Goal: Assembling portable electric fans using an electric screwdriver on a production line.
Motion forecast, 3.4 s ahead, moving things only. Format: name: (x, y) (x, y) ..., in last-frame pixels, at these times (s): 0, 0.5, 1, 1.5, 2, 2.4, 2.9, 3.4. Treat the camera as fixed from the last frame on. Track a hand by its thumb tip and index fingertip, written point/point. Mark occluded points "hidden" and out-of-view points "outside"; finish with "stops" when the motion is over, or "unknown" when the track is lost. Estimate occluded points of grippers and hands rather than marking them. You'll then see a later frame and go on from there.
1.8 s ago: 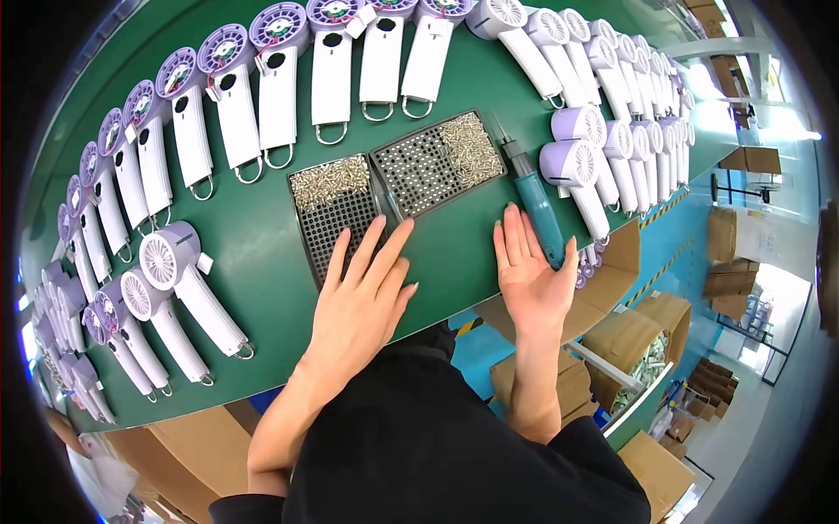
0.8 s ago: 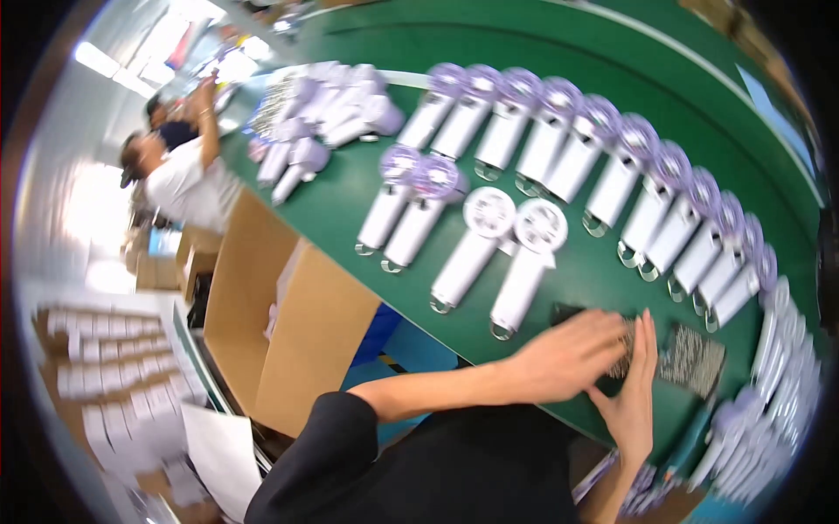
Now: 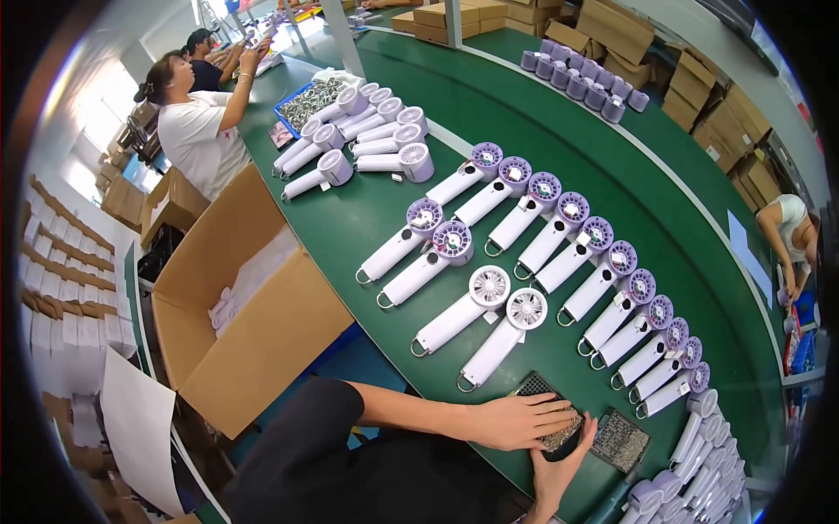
left hand: (542, 449)/(569, 421) (518, 441)/(555, 415) (512, 455)/(552, 429) (512, 457)/(556, 423) (513, 455)/(555, 425) (499, 446)/(540, 420) (484, 443)/(532, 418) (492, 442)/(540, 420)

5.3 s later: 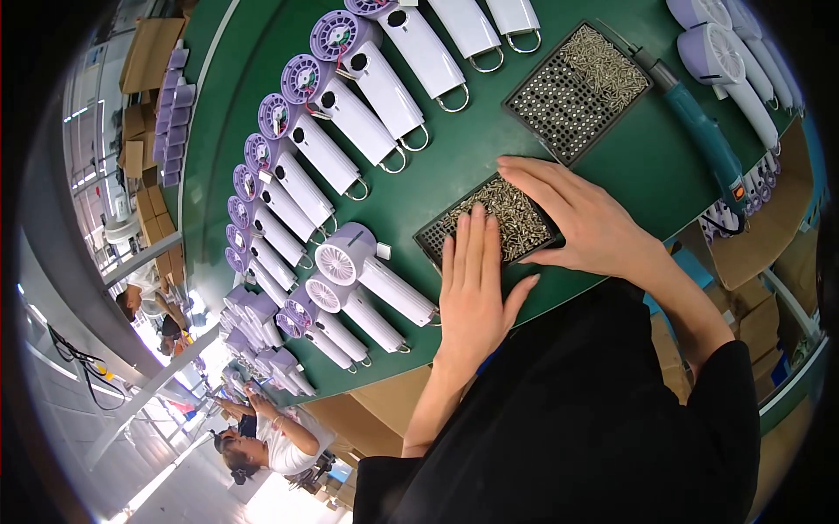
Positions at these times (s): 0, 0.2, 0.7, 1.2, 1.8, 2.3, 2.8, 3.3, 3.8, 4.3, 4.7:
black perforated screw tray: (486, 225) (486, 229) (484, 228) (485, 230) (472, 253) (469, 267) (473, 268) (474, 251) (481, 250) (499, 260) (502, 261)
left hand: (524, 277)/(486, 218) (536, 294)/(512, 233) (531, 274)/(499, 214) (550, 293)/(527, 233) (513, 302)/(496, 260) (310, 520)/outside outside (343, 382)/(375, 338) (438, 253)/(427, 222) unknown
right hand: (532, 258)/(505, 170) (531, 256)/(505, 169) (529, 257)/(505, 171) (530, 246)/(505, 172) (522, 265)/(478, 196) (516, 267)/(484, 198) (512, 270)/(489, 194) (518, 262)/(495, 181) (529, 271)/(512, 185) (540, 273)/(520, 193) (539, 278)/(521, 195)

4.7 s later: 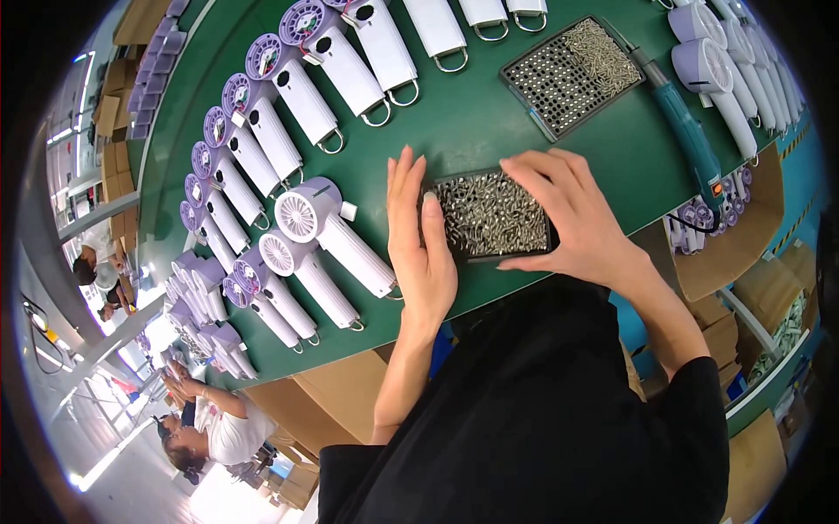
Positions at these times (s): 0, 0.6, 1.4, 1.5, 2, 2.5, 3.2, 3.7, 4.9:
black perforated screw tray: (488, 215) (495, 204) (469, 206) (470, 206) (494, 199) (500, 181) (481, 139) stops
teal electric screwdriver: (684, 131) (684, 131) (684, 131) (684, 131) (684, 131) (684, 131) (684, 131) (667, 102) (640, 175)
left hand: (429, 201)/(422, 162) (447, 182)/(445, 150) (412, 181)/(430, 144) (413, 179)/(433, 146) (444, 165)/(449, 153) (448, 121)/(466, 112) (440, 171)/(411, 136) (436, 141)/(407, 108) (488, 221)/(532, 237)
right hand: (513, 253)/(508, 157) (522, 248)/(495, 154) (503, 252)/(443, 167) (504, 251)/(445, 169) (517, 244)/(493, 164) (536, 237)/(531, 163) (600, 149)/(629, 110) (668, 121)/(690, 104) (739, 232)/(675, 57)

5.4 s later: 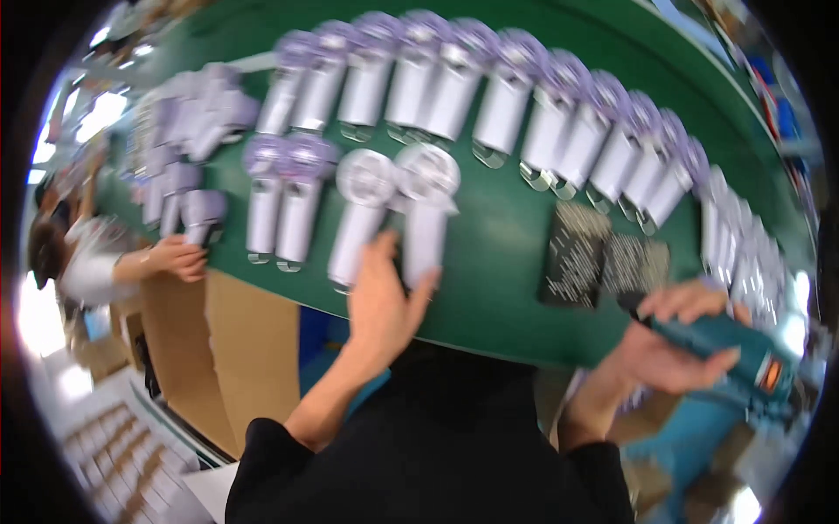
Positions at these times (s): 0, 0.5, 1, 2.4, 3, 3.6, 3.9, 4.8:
teal electric screwdriver: (714, 343) (687, 306) (683, 288) (683, 270) (628, 354) (625, 346) (593, 351) (685, 355)
white and purple handheld fan: (425, 216) (434, 225) (471, 224) (479, 220) (483, 222) (499, 222) (493, 222) (493, 227)
left hand: (429, 272)/(392, 238) (452, 250)/(420, 238) (491, 260)/(485, 232) (503, 262)/(490, 224) (509, 262)/(497, 226) (526, 267)/(510, 239) (523, 264)/(508, 238) (512, 274)/(494, 239)
right hand: (731, 365)/(738, 297) (701, 276)/(686, 266) (681, 251)/(684, 243) (666, 234)/(673, 230) (642, 363)/(662, 318) (610, 331)/(620, 307) (581, 343)/(600, 319) (698, 346)/(689, 312)

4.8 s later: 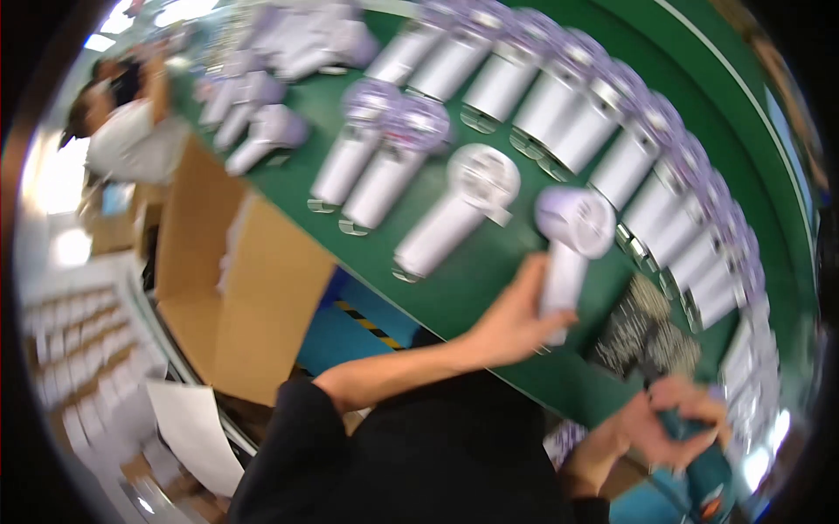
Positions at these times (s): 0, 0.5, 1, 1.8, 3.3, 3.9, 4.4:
teal electric screwdriver: (692, 445) (722, 384) (724, 375) (690, 403) (698, 403) (699, 398) (705, 416)
white and purple handheld fan: (568, 262) (529, 290) (537, 300) (559, 312) (567, 316) stops
left hand: (564, 312)/(559, 272) (500, 306)/(522, 266) (511, 313)/(532, 274) (512, 330)/(566, 316) (530, 331)/(583, 315) (531, 328)/(584, 313) (528, 337)/(577, 317)
right hand: (706, 441)/(709, 409) (729, 349)/(730, 344) (722, 329)/(725, 328) (711, 396)/(730, 363) (714, 393)/(706, 381) (715, 382)/(712, 371) (718, 396)/(718, 379)

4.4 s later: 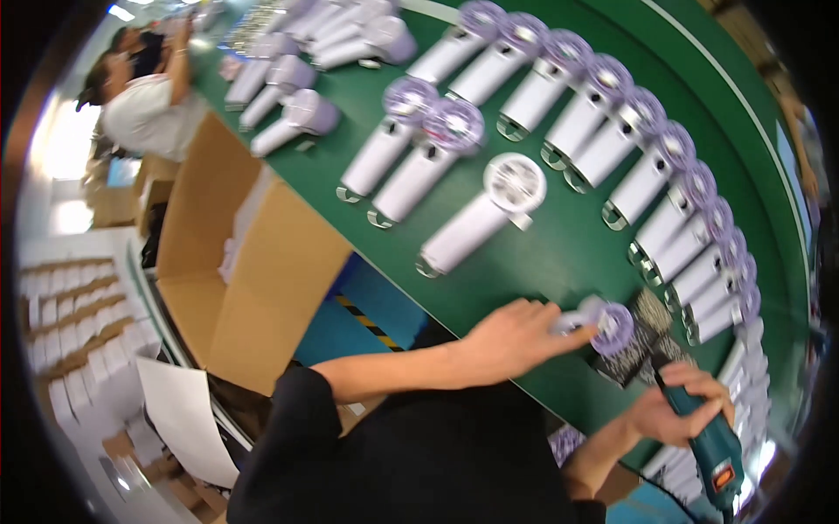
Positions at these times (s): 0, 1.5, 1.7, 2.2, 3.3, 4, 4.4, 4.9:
teal electric screwdriver: (701, 426) (697, 435) (700, 422) (700, 418) (714, 412) (713, 403) (711, 409) (710, 393)
white and purple handheld fan: (583, 322) (578, 306) (578, 299) (577, 295) (555, 320) stops
left hand: (543, 343)/(591, 327) (566, 299)/(576, 273) (571, 303)/(577, 269) (570, 303)/(574, 266) (528, 335)/(559, 293) (529, 331)/(564, 280) (531, 335)/(571, 302) (529, 335)/(563, 309)
right hand: (715, 407)/(715, 393) (716, 414)/(705, 400) (718, 400)/(708, 390) (719, 398)/(706, 388) (731, 386)/(740, 376) (734, 382)/(727, 374) (735, 382)/(723, 377) (721, 358)/(716, 356)

